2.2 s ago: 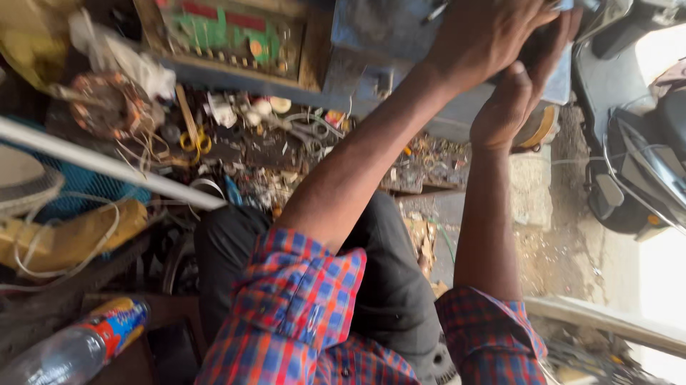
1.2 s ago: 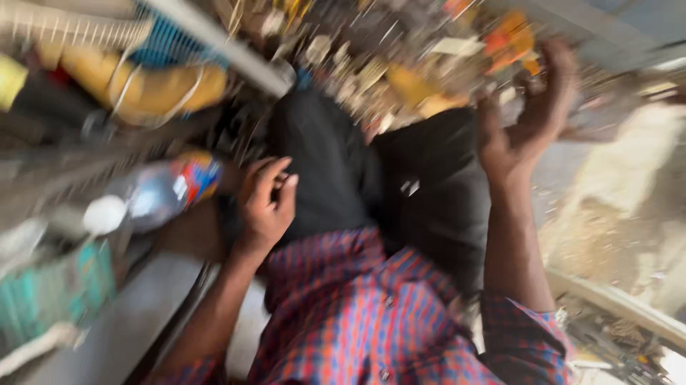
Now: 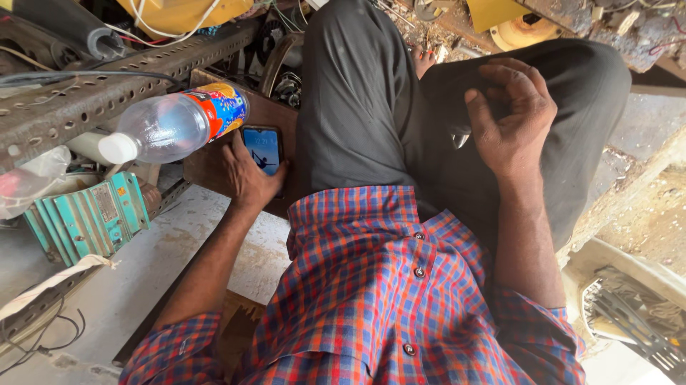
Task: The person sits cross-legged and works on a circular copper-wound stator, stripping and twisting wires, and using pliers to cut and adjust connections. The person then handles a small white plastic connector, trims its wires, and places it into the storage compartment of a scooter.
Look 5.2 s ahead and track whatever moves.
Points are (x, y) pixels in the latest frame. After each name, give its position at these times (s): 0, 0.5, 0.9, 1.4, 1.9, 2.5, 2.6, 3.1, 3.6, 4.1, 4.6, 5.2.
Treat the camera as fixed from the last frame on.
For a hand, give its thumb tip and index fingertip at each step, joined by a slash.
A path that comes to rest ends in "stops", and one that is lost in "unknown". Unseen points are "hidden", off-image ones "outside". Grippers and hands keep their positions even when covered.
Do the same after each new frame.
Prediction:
grey-purple handled scissors: outside outside outside outside outside outside outside outside (455, 261) (507, 371) (451, 314) (468, 311)
small white plastic connector: hidden hidden hidden hidden hidden (680, 51) outside outside (549, 243) (543, 306) (533, 328) (521, 288)
left hand: (283, 165)/(233, 130) (337, 155)/(323, 120) (514, 215)/(575, 146) (470, 41)/(471, 19) (520, 66)/(542, 39) outside outside outside (542, 283)/(543, 272) outside/(586, 384) (515, 346)/(524, 340) (513, 324)/(522, 321)
right hand: (473, 94)/(484, 74) (470, 98)/(489, 70) (647, 99)/(532, 51) (636, 60)/(661, 30) (631, 58)/(633, 60) outside outside outside (565, 266)/(549, 220) (548, 331)/(550, 288) (519, 332)/(555, 319) (502, 305)/(532, 293)

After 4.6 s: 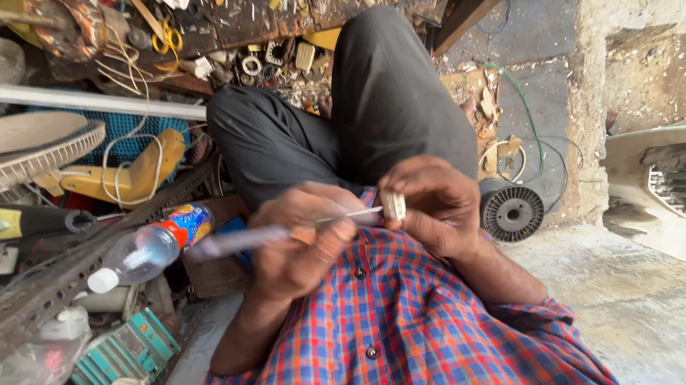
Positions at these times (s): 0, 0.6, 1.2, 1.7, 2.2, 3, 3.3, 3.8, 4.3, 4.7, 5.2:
grey-purple handled scissors: (295, 230) (326, 223) (313, 219) (313, 206) (328, 210) (323, 201) (323, 193) (322, 188) (332, 194) (309, 192) (314, 168)
small white plastic connector: (393, 205) (372, 184) (381, 171) (376, 180) (380, 180) (382, 169) (374, 162) (390, 152) (389, 166) (391, 153) (383, 165)
left hand: (348, 221)/(343, 211) (349, 208)/(346, 201) (346, 202)/(336, 198) (346, 197)/(342, 193) (354, 191)/(349, 189) (354, 188)/(350, 186) (347, 179)/(344, 173) (350, 181)/(348, 177) (360, 190)/(363, 183) (342, 190)/(341, 189) (343, 175)/(343, 174)
right hand: (394, 217)/(396, 186) (373, 206)/(377, 181) (405, 175)/(379, 159) (400, 184)/(377, 158) (402, 176)/(375, 162) (394, 176)/(372, 158) (383, 179)/(364, 152) (405, 163)/(380, 138) (398, 176)/(384, 152) (405, 163)/(386, 141) (399, 180)/(377, 149)

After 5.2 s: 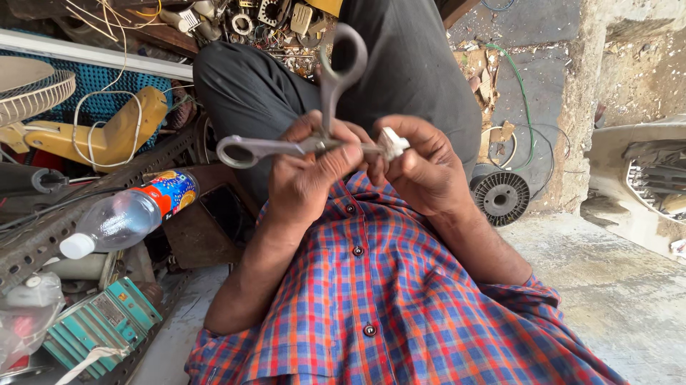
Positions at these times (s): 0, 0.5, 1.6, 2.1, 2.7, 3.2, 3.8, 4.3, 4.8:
grey-purple handled scissors: (319, 143) (312, 140) (327, 171) (301, 167) (336, 179) (301, 147) (321, 177) (314, 167) (309, 165)
small white plastic connector: (392, 143) (383, 145) (390, 148) (398, 140) (394, 143) (391, 146) (371, 150) (375, 149) (378, 142)
left hand: (352, 150)/(352, 149) (344, 147)/(344, 142) (363, 159)/(359, 156) (346, 158)/(342, 150) (371, 167)/(369, 168) (332, 160)/(332, 165) (350, 161)/(345, 161) (349, 160)/(342, 157) (342, 162)/(337, 161)
right hand: (407, 159)/(386, 127) (393, 158)/(385, 126) (413, 145)/(384, 131) (423, 137)/(388, 130) (412, 147)/(382, 135) (392, 165)/(389, 134) (373, 169)/(375, 136) (381, 164)/(377, 133) (378, 156)/(378, 128)

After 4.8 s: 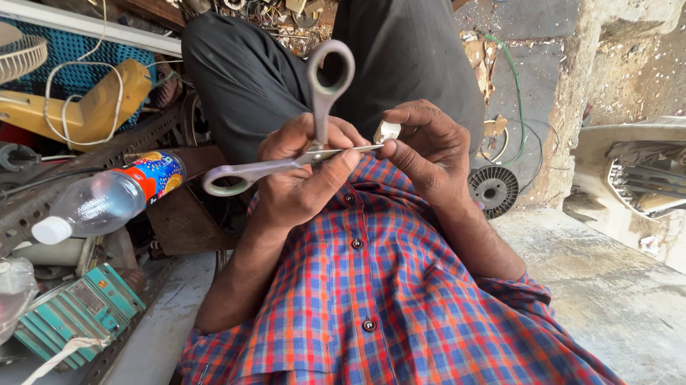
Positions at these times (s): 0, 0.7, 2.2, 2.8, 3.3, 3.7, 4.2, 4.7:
grey-purple handled scissors: (315, 155) (274, 152) (360, 186) (384, 215) (376, 185) (377, 193) (378, 192) (381, 197)
small white plastic connector: (387, 133) (403, 132) (401, 122) (398, 149) (396, 131) (397, 128) (397, 128) (400, 121)
left hand: (350, 153)/(345, 152) (315, 136)/(306, 138) (390, 165)/(376, 161) (392, 178)/(387, 177) (396, 184)/(383, 151) (385, 178)/(390, 159) (386, 175)/(395, 153) (391, 185)/(396, 159)
right hand: (387, 148)/(388, 118) (424, 131)/(401, 118) (425, 122)/(383, 121) (421, 140)/(388, 138) (420, 125)/(387, 122) (425, 117)/(391, 115) stops

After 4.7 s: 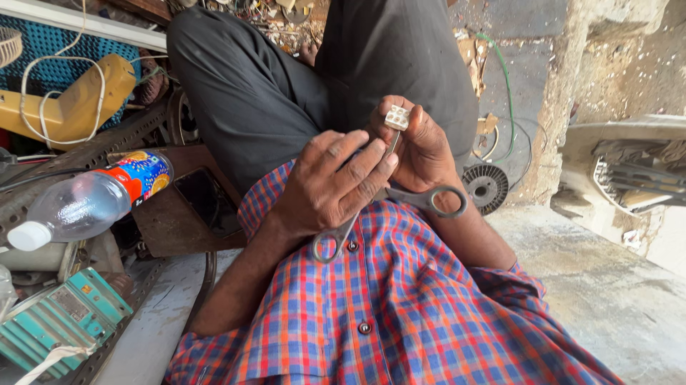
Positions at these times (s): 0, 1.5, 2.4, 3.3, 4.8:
grey-purple handled scissors: (377, 195) (330, 156) (329, 144) (320, 120) (276, 130)
small white plastic connector: (397, 118) (378, 139) (379, 131) (371, 129) (392, 135)
left hand: (388, 182)/(393, 156) (351, 156)/(347, 148) (357, 137)/(350, 134) (342, 115)/(346, 128) (301, 119)/(314, 128)
right hand: (422, 115)/(385, 113) (363, 151)/(385, 120) (391, 145)/(384, 122) (387, 133)/(370, 121) (379, 151)/(381, 115)

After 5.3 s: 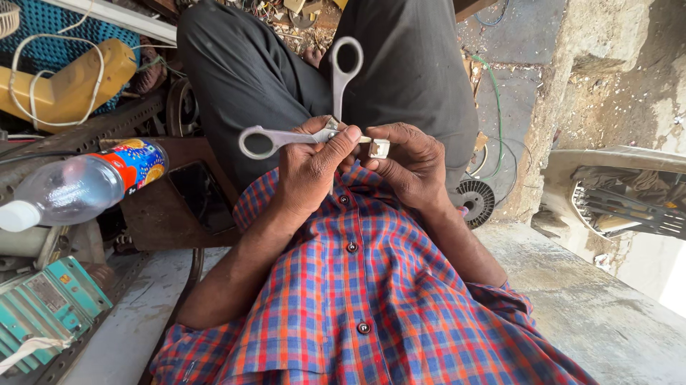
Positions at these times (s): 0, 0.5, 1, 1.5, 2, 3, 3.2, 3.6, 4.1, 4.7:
grey-purple handled scissors: (327, 132) (329, 125) (325, 152) (316, 144) (310, 143) (329, 150) (249, 114) (357, 152) (355, 157) (346, 148)
small white plastic connector: (378, 149) (379, 146) (369, 163) (367, 160) (372, 159) (376, 154) (424, 126) (413, 155) (399, 154) (390, 161)
left hand: (351, 129)/(353, 141) (355, 126)/(358, 140) (354, 155)/(352, 150) (345, 144)/(346, 148) (335, 145)/(335, 145) (356, 150)/(355, 153) (272, 114)/(278, 114) (379, 150)/(376, 151) (384, 150)/(371, 154) (376, 149)/(373, 145)
right hand: (369, 163)/(372, 133) (365, 165)/(372, 129) (357, 185)/(364, 152) (355, 178)/(363, 147) (361, 175)/(364, 142) (372, 162)/(377, 133) (410, 137)/(414, 115) (410, 173)/(408, 139) (387, 173)/(393, 138) (379, 182)/(388, 141)

